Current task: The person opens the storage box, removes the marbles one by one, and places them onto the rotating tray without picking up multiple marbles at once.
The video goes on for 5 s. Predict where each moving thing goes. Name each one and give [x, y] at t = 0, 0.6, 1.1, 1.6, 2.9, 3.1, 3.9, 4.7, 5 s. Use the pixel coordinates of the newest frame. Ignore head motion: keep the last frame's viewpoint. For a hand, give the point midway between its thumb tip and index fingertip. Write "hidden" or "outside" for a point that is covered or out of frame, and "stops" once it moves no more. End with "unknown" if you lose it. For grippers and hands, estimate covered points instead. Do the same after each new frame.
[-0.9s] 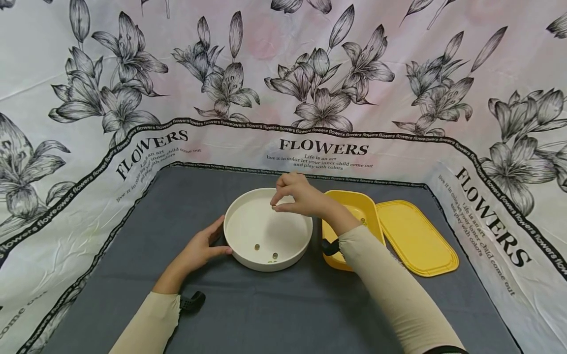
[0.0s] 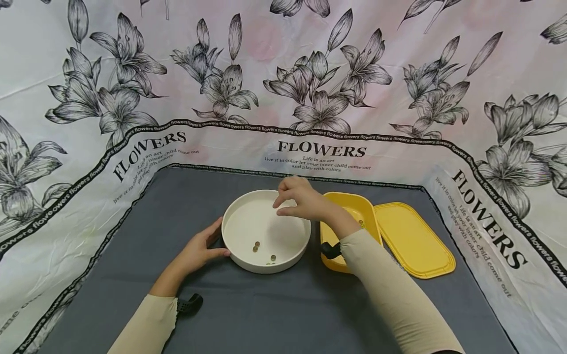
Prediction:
right hand: [280, 212] [330, 196] [352, 202] [361, 211] [365, 224] [364, 225] [365, 228] [365, 220] [361, 217]

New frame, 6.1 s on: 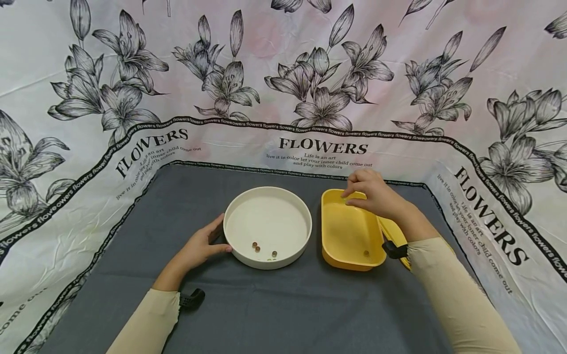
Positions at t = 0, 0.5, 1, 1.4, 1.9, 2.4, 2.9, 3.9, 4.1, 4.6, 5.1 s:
yellow-green marble: [344, 201] [327, 200] [307, 204] [291, 205] [277, 206] [264, 212] [262, 216] [274, 230] stops
right hand: [348, 202] [332, 202] [313, 203] [300, 207] [283, 209] [270, 212] [266, 215] [331, 210] [346, 218] [349, 244] [343, 258]

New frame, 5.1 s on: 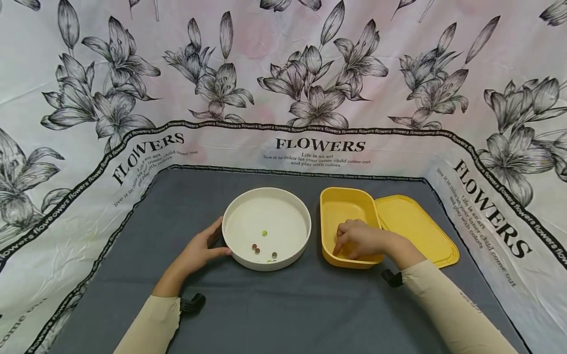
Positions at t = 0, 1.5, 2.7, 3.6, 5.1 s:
blue marble: hidden [337, 238] [300, 204] [275, 205] [266, 253]
right hand: [344, 257] [341, 240] [304, 207] [280, 206] [324, 214]

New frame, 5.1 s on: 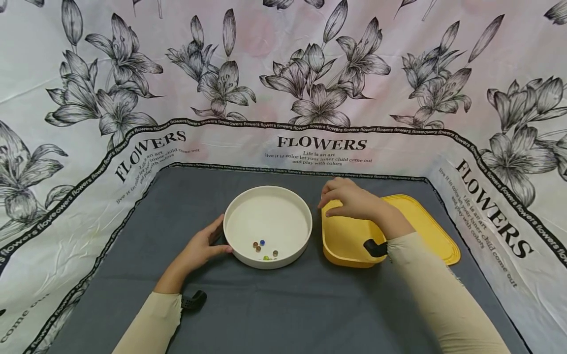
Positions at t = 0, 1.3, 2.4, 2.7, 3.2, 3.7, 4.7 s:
gray glass marble: hidden hidden hidden hidden [338, 234] [332, 221] [287, 206]
right hand: [325, 213] [353, 253] [339, 252] [343, 248] [341, 236] [334, 223] [291, 208]

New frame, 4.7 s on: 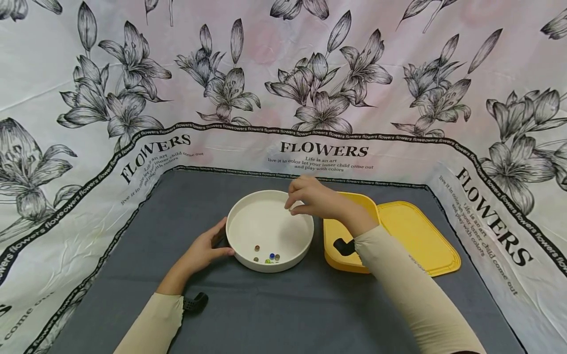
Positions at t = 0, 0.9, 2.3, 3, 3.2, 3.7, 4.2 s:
gray glass marble: [290, 209] [263, 251] stops
right hand: [293, 213] [279, 222] [363, 249] [367, 262] [368, 261] [349, 260] [347, 258]

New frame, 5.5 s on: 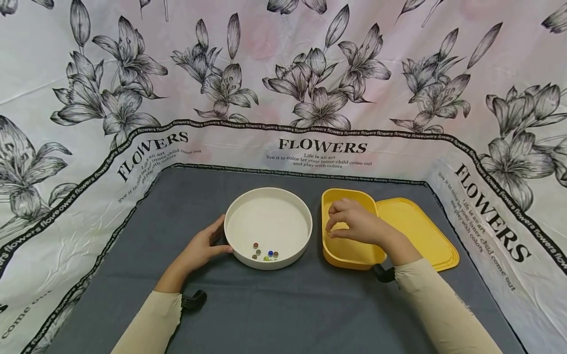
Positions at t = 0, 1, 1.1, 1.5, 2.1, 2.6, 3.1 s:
brown glass marble: [330, 234] [294, 218] [291, 217] [282, 217] [270, 220] [266, 246] [266, 246]
right hand: [333, 234] [299, 221] [296, 220] [287, 218] [275, 221] [279, 219] [302, 214]

